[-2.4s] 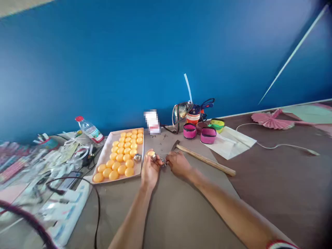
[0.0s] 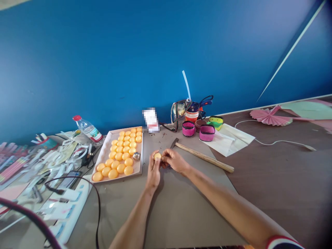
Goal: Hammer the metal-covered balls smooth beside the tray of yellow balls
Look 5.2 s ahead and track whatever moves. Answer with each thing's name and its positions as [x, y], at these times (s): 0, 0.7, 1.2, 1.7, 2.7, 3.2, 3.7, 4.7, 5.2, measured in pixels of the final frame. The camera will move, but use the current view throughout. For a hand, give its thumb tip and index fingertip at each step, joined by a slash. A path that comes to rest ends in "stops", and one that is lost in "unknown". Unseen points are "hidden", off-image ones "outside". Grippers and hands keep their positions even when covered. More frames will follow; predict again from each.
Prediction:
right hand: [161, 158]/[164, 159] [169, 157]/[167, 155] [170, 153]/[168, 156] [169, 153]/[167, 155] [161, 156]/[162, 157] [162, 158]/[163, 159] [164, 160]/[164, 159] [170, 157]/[168, 158] [166, 152]/[167, 152]

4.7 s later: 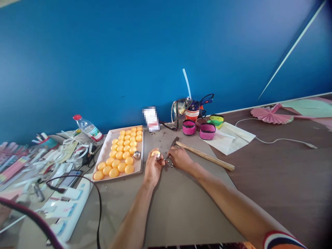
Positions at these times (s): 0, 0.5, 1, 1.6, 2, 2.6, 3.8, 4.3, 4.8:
left hand: [156, 154]/[158, 150] [151, 151]/[159, 151] [153, 152]/[159, 153] [150, 151]/[159, 154] [151, 151]/[158, 153] [153, 152]/[160, 153] [148, 151]/[157, 152] stops
right hand: [171, 156]/[169, 157] [167, 150]/[168, 150] [162, 158]/[163, 158] [163, 154]/[163, 153] [161, 158]/[161, 157] [162, 159]/[162, 158] [172, 155]/[171, 155] [168, 158]/[168, 156] [169, 154]/[167, 155]

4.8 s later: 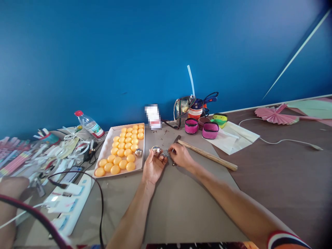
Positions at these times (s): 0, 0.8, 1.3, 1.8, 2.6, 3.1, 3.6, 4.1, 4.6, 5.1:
left hand: [152, 149]/[156, 150] [156, 150]/[158, 148] [158, 152]/[158, 149] [155, 150]/[159, 149] [154, 149]/[158, 150] [153, 149]/[158, 149] [154, 149]/[160, 150] [157, 151]/[159, 151] [158, 151]/[159, 151] [160, 152]/[159, 151]
right hand: [171, 152]/[169, 153] [164, 154]/[164, 156] [165, 153]/[165, 155] [167, 150]/[167, 151] [171, 151]/[169, 153] [168, 148]/[167, 148] [165, 152]/[165, 151] [164, 154]/[163, 154] stops

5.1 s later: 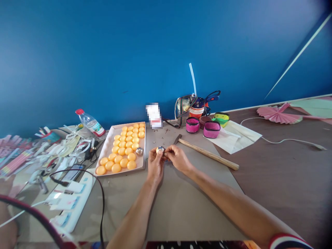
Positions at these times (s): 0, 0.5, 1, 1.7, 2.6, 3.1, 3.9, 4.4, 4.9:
left hand: [161, 151]/[160, 150] [162, 151]/[161, 150] [154, 149]/[157, 144] [154, 149]/[157, 143] [154, 149]/[158, 143] [156, 150]/[157, 143] [160, 151]/[159, 146] [162, 152]/[160, 147] [158, 149]/[160, 144]
right hand: [166, 154]/[166, 154] [167, 154]/[168, 155] [174, 147]/[172, 145] [170, 155]/[171, 154] [171, 151]/[169, 152] [167, 150]/[165, 149] [166, 153]/[165, 153] [166, 154]/[168, 154] [170, 147]/[170, 148]

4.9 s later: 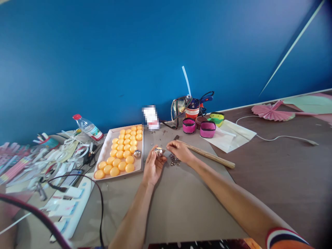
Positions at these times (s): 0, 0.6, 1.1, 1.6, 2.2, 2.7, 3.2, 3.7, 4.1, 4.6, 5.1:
left hand: [155, 152]/[157, 146] [155, 152]/[156, 145] [154, 151]/[155, 147] [154, 151]/[156, 150] [158, 153]/[155, 148] [159, 154]/[156, 147] [162, 155]/[158, 148] [154, 152]/[154, 146] [155, 152]/[155, 147] [153, 151]/[154, 148] [152, 150]/[156, 151]
right hand: [167, 148]/[167, 150] [169, 156]/[167, 155] [170, 151]/[167, 153] [164, 152]/[164, 151] [163, 153]/[163, 153] [163, 154]/[163, 154] [163, 154]/[166, 154] [169, 154]/[168, 153] [171, 156]/[170, 157] [168, 152]/[167, 153] [171, 142]/[171, 145]

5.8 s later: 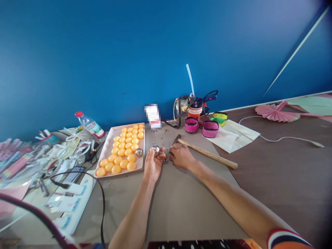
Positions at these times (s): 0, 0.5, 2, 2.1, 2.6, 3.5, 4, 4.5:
left hand: [154, 148]/[157, 149] [153, 149]/[157, 150] [155, 149]/[158, 149] [155, 149]/[158, 147] [156, 149]/[158, 145] [159, 151]/[159, 146] [162, 152]/[160, 146] [154, 148]/[159, 146]
right hand: [171, 155]/[170, 154] [172, 149]/[167, 149] [170, 148]/[168, 148] [170, 148]/[168, 147] [167, 149]/[168, 149] [165, 153]/[164, 155] [164, 153]/[166, 154] [172, 149]/[170, 147]

